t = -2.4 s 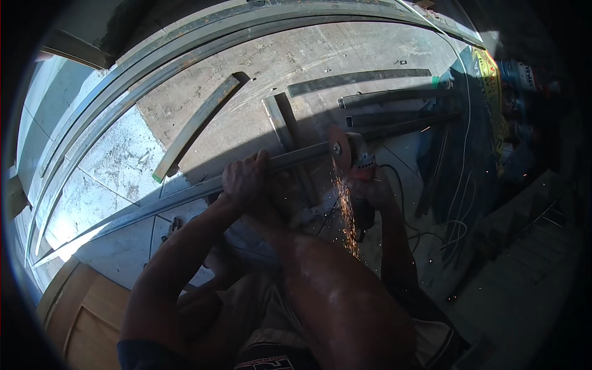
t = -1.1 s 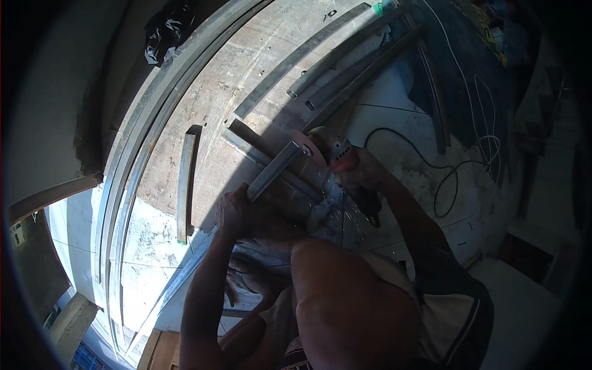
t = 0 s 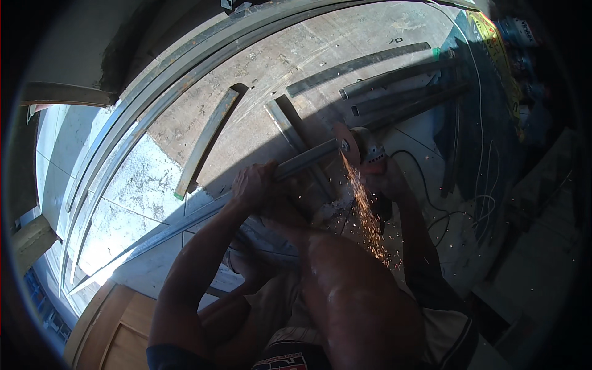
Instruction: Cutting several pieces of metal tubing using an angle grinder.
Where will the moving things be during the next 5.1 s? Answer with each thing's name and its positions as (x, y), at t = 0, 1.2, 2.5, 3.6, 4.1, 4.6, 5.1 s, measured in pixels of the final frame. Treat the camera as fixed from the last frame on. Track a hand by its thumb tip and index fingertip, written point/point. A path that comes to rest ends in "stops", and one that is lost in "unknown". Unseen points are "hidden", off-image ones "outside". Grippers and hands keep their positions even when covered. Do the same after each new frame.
red and black angle grinder: (373, 166) (373, 165) (374, 163) (389, 171) (386, 172) (382, 175) (377, 179)
long square metal tube: (222, 203) (219, 203) (220, 204) (252, 179) stops
dark square metal tube section: (414, 108) (415, 109) (416, 107) (434, 94) stops
left hand: (287, 181)/(273, 172) (293, 183)/(274, 172) (292, 183)/(275, 173) (307, 157)/(294, 155) (308, 159)/(294, 158) stops
right hand: (364, 180)/(362, 166) (363, 180)/(366, 164) (365, 178)/(366, 159) (376, 180)/(382, 168) (373, 182)/(379, 171) (369, 188)/(375, 174) (363, 187)/(370, 175)

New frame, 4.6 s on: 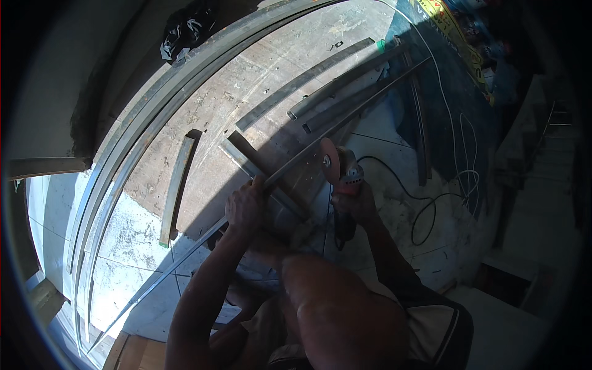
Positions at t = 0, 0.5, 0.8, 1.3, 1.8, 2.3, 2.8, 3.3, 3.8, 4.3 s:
long square metal tube: (225, 221) (225, 221) (225, 220) (224, 219) (222, 220) (220, 221) (220, 221) (195, 233) (183, 236) (202, 202)
dark square metal tube section: (380, 92) (382, 93) (381, 93) (379, 93) (377, 93) (373, 105) stops
left hand: (270, 188)/(258, 189) (267, 189)/(260, 187) (267, 190)/(260, 187) (265, 189)/(259, 186) (265, 188)/(258, 185) (267, 188)/(257, 186) (266, 187)/(257, 186) (238, 216)/(220, 206) (206, 231)/(193, 229) (230, 195)/(215, 198)
right hand: (335, 200)/(339, 185) (330, 201)/(335, 187) (332, 200)/(336, 188) (332, 199)/(334, 188) (328, 195)/(330, 188) (328, 187)/(333, 180) (325, 190)/(329, 180) (334, 190)/(339, 181) (337, 188)/(341, 179) (338, 183)/(345, 176)

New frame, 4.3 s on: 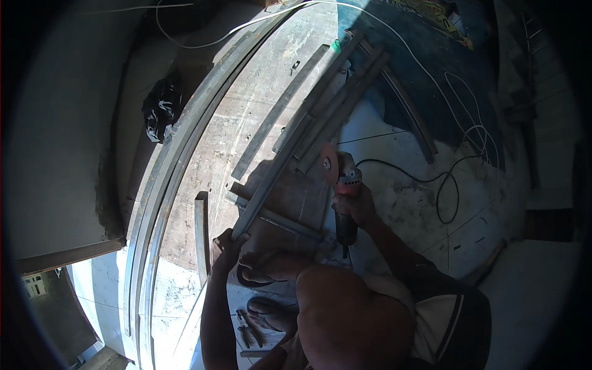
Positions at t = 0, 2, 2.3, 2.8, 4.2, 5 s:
red and black angle grinder: (347, 187) (344, 182) (338, 186) (333, 181) (336, 172) (332, 174)
long square metal tube: (227, 250) (220, 283) stops
left hand: (248, 237)/(237, 243) (233, 277)/(224, 284) stops
right hand: (337, 197)/(342, 188) (347, 199)/(354, 174) (339, 203)/(345, 176) (339, 197)/(344, 171) (342, 187)/(347, 163) (338, 190)/(343, 162)

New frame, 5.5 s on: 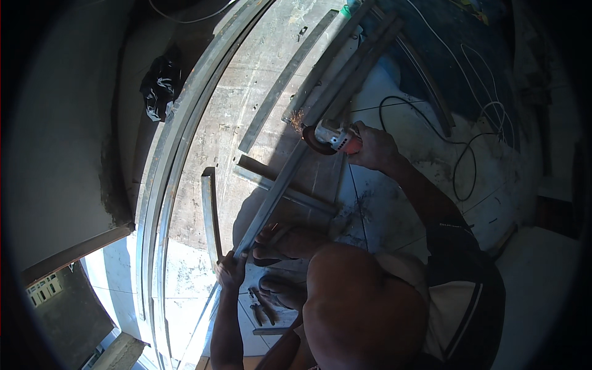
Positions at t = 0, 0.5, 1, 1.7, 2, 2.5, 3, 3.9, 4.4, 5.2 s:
red and black angle grinder: (344, 142) (342, 140) (341, 137) (351, 145) (345, 141) (359, 148) (346, 140) (356, 140) (344, 139) (354, 149)
right hand: (352, 159)/(358, 131) (351, 158)/(356, 131) (349, 154)/(354, 124) (358, 161)/(363, 135) (352, 158)/(357, 131) (363, 164)/(369, 139) (353, 156)/(357, 130) (362, 155)/(366, 130) (352, 155)/(356, 127) (358, 166)/(364, 140)

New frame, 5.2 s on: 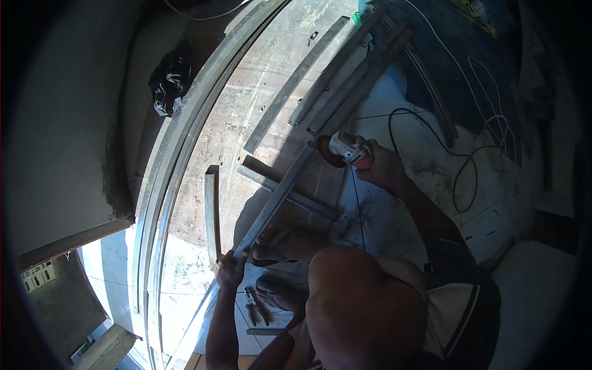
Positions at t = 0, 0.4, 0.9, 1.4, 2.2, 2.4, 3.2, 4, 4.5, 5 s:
red and black angle grinder: (358, 156) (361, 154) (354, 157) (364, 163) (378, 152) (385, 151) (394, 147) (378, 150) (372, 154) (372, 155)
long square metal tube: (233, 260) (234, 259) (233, 259) (233, 259) (227, 268) (230, 260) (255, 208) (254, 214) (254, 214) (244, 232)
medium-length grey square metal tube: (291, 82) (291, 82) (291, 82) (291, 82) (291, 82) (291, 82) (291, 82) (292, 86) (286, 130) (302, 140)
left hand: (246, 252)/(237, 261) (247, 252)/(237, 258) (248, 252)/(238, 259) (246, 251)/(237, 260) (243, 268)/(233, 271) (245, 255)/(235, 258) (280, 180)/(266, 171) (272, 152)/(253, 149) (251, 221)/(238, 217) (256, 230)/(244, 221)
right hand: (360, 173)/(368, 148) (364, 173)/(371, 148) (357, 175)/(365, 149) (365, 181)/(375, 157) (370, 167)/(379, 144) (373, 164)/(380, 150) (395, 148)/(387, 139) (375, 155)/(370, 149) (363, 164)/(364, 154) (362, 165)/(365, 153)

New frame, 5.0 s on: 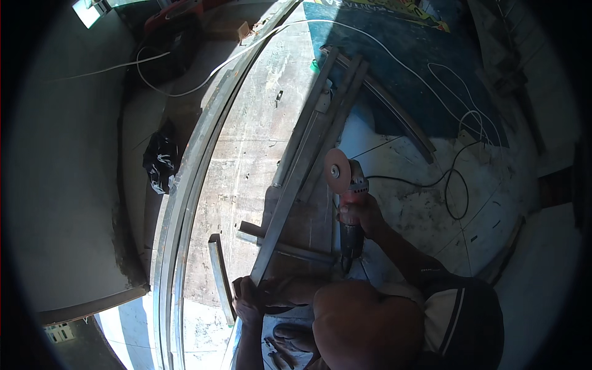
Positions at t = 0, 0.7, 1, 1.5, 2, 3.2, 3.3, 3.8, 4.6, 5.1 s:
long square metal tube: (250, 289) (251, 286) (252, 285) (252, 286) (252, 283) (252, 231) (253, 231) (255, 231) (255, 231) (237, 284)
medium-length grey square metal tube: (286, 199) (286, 192) (286, 192) (286, 191) (287, 189) (280, 131) (282, 131) (283, 129) (283, 130) (274, 158)
left hand: (263, 285)/(250, 279) (264, 281)/(250, 275) (266, 280)/(250, 274) (267, 280)/(252, 273) (269, 278)/(254, 273) (257, 205)/(246, 208) (257, 204)/(247, 203) (257, 205)/(249, 194) (255, 206)/(249, 191) (238, 245)/(231, 241)

